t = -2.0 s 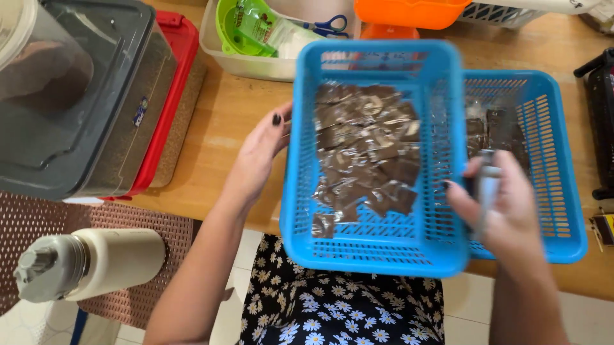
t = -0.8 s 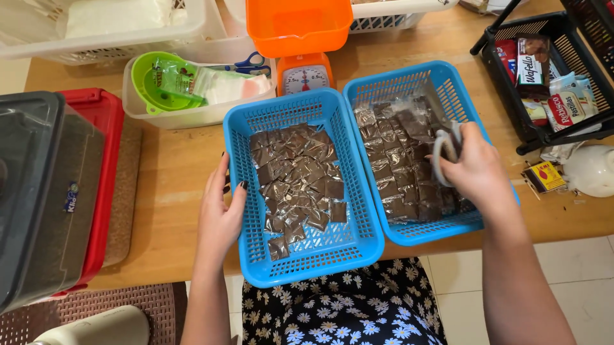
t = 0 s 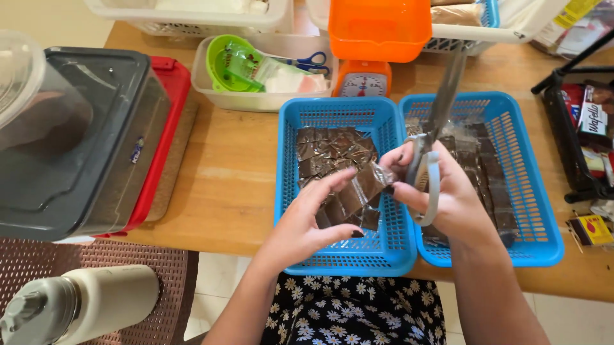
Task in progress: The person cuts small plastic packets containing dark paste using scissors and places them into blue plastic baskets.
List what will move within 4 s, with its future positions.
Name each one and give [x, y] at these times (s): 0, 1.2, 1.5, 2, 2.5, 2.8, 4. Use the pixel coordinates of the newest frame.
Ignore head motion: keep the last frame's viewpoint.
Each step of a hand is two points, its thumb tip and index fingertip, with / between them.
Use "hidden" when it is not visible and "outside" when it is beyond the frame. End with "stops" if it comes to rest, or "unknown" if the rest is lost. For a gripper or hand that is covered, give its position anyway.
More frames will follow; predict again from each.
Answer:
blue basket of cut brown packets: [345, 184] [339, 192] [328, 199] [373, 195] [348, 195] [347, 192] [346, 188]
blue basket of clear plastic bags: hidden hidden hidden [247, 196] [225, 189] [228, 189] [224, 183]
large scissors with pale blue-grey handles: [432, 139] [402, 155] [410, 154] [472, 151] [424, 160] [411, 158] [430, 157]
strip of brown paste packets: [355, 195] [376, 184] [377, 188] [426, 188] [394, 187] [385, 184] [390, 188]
left hand: [359, 231]/[354, 171] [260, 179]/[273, 165] [250, 184]/[253, 169] [189, 192]/[183, 165] [280, 283]/[274, 230] [289, 286]/[277, 230] [389, 202]/[391, 193]
right hand: [395, 189]/[404, 168] [391, 180]/[411, 169] [394, 193]/[403, 173] [446, 189]/[458, 173] [414, 191]/[420, 178] [409, 181]/[429, 181] [405, 195]/[417, 170]

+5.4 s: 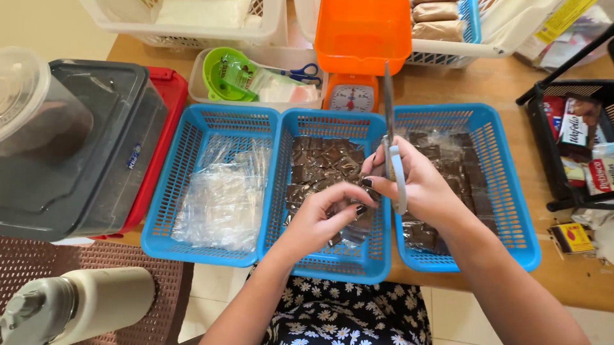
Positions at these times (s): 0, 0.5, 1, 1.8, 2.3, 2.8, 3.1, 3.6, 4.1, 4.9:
large scissors with pale blue-grey handles: [391, 142] [402, 143] [431, 235] [393, 235] [394, 237] [392, 236] stops
strip of brown paste packets: [360, 203] [352, 227] [335, 189] [334, 197] [339, 198] [340, 199] [338, 203] [343, 206] stops
left hand: [359, 210]/[373, 200] [358, 216]/[367, 196] [338, 196]/[347, 174] [342, 210]/[352, 182] [345, 214]/[358, 188] [348, 215]/[359, 188] [347, 208]/[360, 184] [354, 218]/[367, 188] stops
right hand: [372, 181]/[377, 163] [373, 183]/[382, 165] [427, 259]/[424, 255] [404, 265]/[408, 266] [401, 267]/[409, 268] [405, 264]/[410, 269] [405, 267]/[408, 269] [408, 269]/[397, 266] [410, 267]/[401, 267] [410, 269]/[404, 269]

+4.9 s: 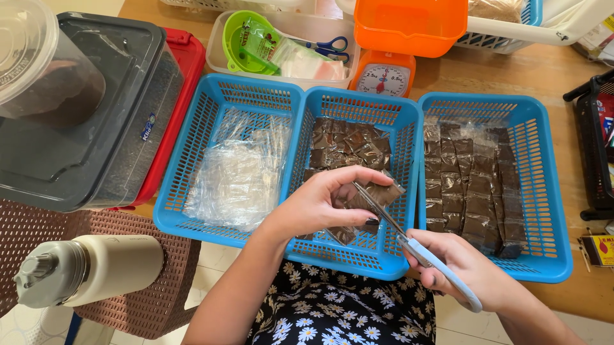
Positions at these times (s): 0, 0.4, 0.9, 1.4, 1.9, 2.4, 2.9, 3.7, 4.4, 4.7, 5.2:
large scissors with pale blue-grey handles: [405, 238] [404, 238] [403, 236] [400, 236] [399, 233] [396, 230] [394, 227] [414, 174] [431, 165] [434, 163] [422, 196]
strip of brown paste packets: [362, 203] [362, 204] [364, 205] [367, 208] [368, 208] [366, 208] [366, 207] [364, 195] [372, 193] [370, 198] [349, 186]
left hand: [373, 219]/[389, 185] [369, 219]/[389, 186] [374, 225]/[392, 189] [378, 227]/[396, 191] [380, 229]/[397, 194] [378, 227]/[395, 193] [377, 227]/[396, 194] [374, 199]/[378, 165] [370, 192]/[371, 187] [369, 200]/[366, 166] [353, 190]/[356, 179]
right hand: [428, 274]/[417, 269] [415, 273]/[420, 270] [427, 276]/[415, 270] [424, 277]/[410, 269] [423, 273]/[410, 267] [416, 266]/[406, 262] [418, 260]/[405, 258] [381, 204]/[390, 194] [387, 190]/[398, 183] [389, 186]/[401, 181] [419, 229]/[406, 219]

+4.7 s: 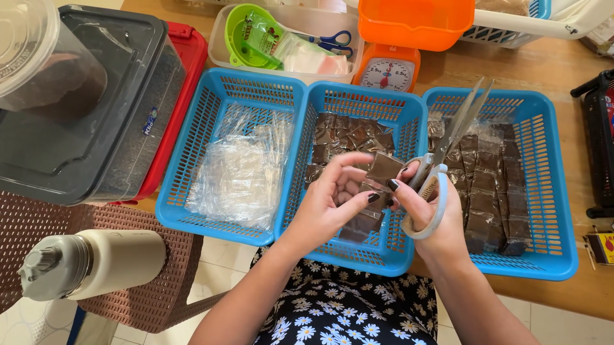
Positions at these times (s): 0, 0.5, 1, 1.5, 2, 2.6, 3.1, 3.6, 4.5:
large scissors with pale blue-grey handles: [437, 158] [425, 191] [414, 229] [409, 229] [407, 229] [406, 229] [408, 232] [405, 233] [399, 230]
strip of brown paste packets: [372, 194] [351, 181] [356, 181] [363, 194] [361, 194] [361, 195] [362, 197] [362, 200] [364, 204]
left hand: [371, 195]/[369, 161] [355, 185]/[358, 173] [367, 193]/[371, 168] [370, 208]/[379, 182] [369, 209]/[377, 182] [368, 211]/[377, 183] [369, 212]/[374, 183] [370, 216]/[376, 188] [374, 223]/[379, 191]
right hand: [392, 182]/[404, 176] [421, 225]/[409, 215] [432, 270]/[412, 258] [429, 270]/[416, 260] [430, 270]/[415, 260] [417, 260]/[420, 262] [427, 270]/[419, 264] [429, 271]/[417, 265] [424, 272]/[411, 265]

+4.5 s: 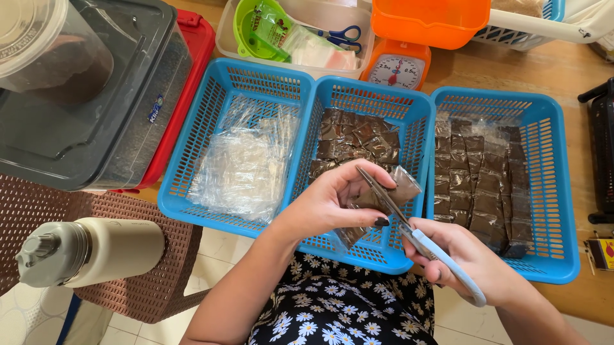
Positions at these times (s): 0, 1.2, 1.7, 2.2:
large scissors with pale blue-grey handles: [407, 227] [402, 221] [422, 197] [415, 173]
strip of brown paste packets: [373, 199] [374, 202] [362, 197] [370, 187]
left hand: [383, 219]/[389, 187] [384, 220]/[392, 188] [377, 201]/[390, 163] [379, 187]/[384, 166]
right hand: [432, 269]/[417, 262] [423, 254]/[406, 250] [429, 235]/[410, 229] [383, 199]/[394, 191]

